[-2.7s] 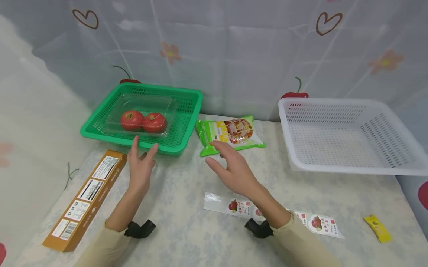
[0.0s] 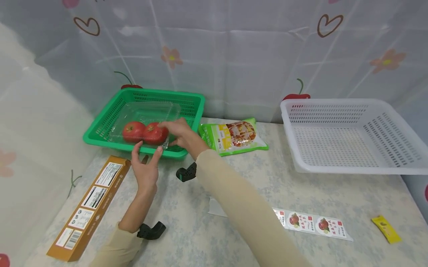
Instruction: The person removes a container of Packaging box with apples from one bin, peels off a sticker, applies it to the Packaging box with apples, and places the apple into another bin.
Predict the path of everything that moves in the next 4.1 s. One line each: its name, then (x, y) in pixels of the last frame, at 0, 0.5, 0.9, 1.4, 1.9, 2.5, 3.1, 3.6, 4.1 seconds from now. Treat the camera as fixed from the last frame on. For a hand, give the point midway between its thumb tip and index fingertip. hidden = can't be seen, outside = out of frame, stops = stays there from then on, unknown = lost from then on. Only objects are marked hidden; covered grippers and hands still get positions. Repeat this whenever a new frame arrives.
clear plastic box with two apples: (144, 125) (149, 120) (153, 114) (189, 128) (227, 150) (245, 167) (247, 171) (248, 171) (250, 168)
right hand: (169, 122) (171, 118) (183, 115) (228, 130) (269, 154) (282, 174) (284, 178) (286, 175) (286, 166)

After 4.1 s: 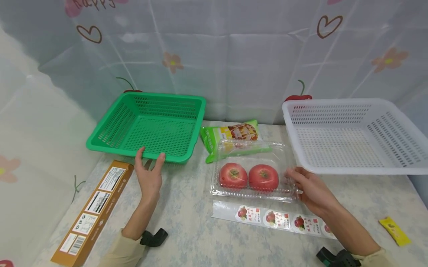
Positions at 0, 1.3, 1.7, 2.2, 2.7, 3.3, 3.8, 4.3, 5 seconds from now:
left hand: (154, 151) (145, 154) (185, 175) (214, 211) (225, 210) stops
right hand: (289, 168) (302, 194) (282, 213) (252, 218) (239, 211) (242, 214) (243, 215) (246, 214) (250, 216)

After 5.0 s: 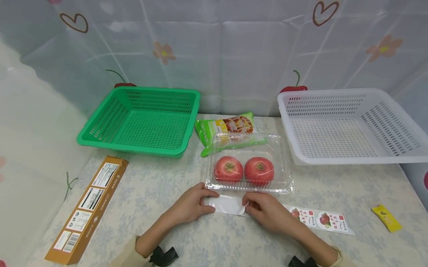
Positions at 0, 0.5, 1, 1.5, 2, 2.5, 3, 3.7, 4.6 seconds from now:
fruit label sticker: (244, 208) (251, 212) (266, 217) (272, 208) (267, 197) (259, 166) (252, 156) (247, 158) (247, 159)
left hand: (218, 204) (219, 203) (219, 203) (219, 203) (220, 203) (211, 184) (217, 163) stops
right hand: (246, 209) (256, 211) (269, 214) (274, 203) (270, 192) (263, 164) (256, 156) (253, 157) (250, 157)

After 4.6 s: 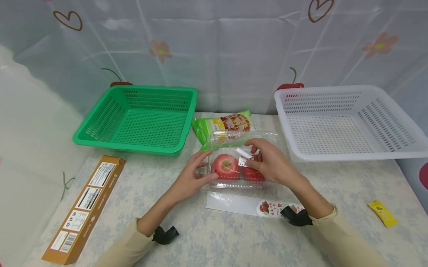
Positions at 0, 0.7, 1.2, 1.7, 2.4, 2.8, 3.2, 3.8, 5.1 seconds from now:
right hand: (247, 155) (250, 157) (252, 155) (255, 160) (253, 155) (252, 155) (252, 155) (249, 152) (251, 158)

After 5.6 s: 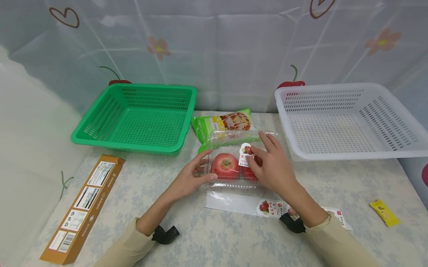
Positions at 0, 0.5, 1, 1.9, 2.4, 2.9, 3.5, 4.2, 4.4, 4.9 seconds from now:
clear plastic box with two apples: (245, 159) (245, 159) (245, 159) (245, 159) (245, 159) (246, 159) (246, 159) (246, 157) (246, 152) (259, 139)
fruit label sticker: (246, 155) (246, 155) (246, 155) (247, 154) (247, 154) (247, 154) (247, 154) (246, 151) (246, 146) (257, 131)
left hand: (216, 162) (216, 162) (216, 162) (216, 161) (216, 162) (216, 162) (217, 153) (218, 154) (216, 152) (223, 138)
right hand: (251, 153) (253, 155) (252, 160) (266, 144) (352, 145) unknown

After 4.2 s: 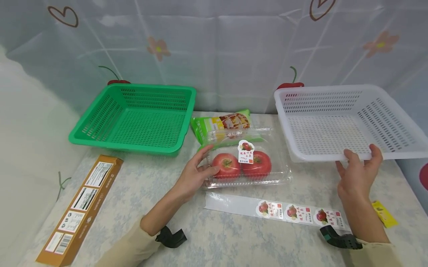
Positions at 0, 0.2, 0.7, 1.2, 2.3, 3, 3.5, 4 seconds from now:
clear plastic box with two apples: (245, 158) (246, 153) (259, 140) (273, 124) (351, 112) (340, 123) stops
fruit label sticker: (246, 152) (246, 147) (257, 131) (273, 116) (354, 103) (343, 114) stops
left hand: (218, 155) (216, 152) (223, 138) (238, 122) (320, 107) (324, 113) (322, 117) (322, 116)

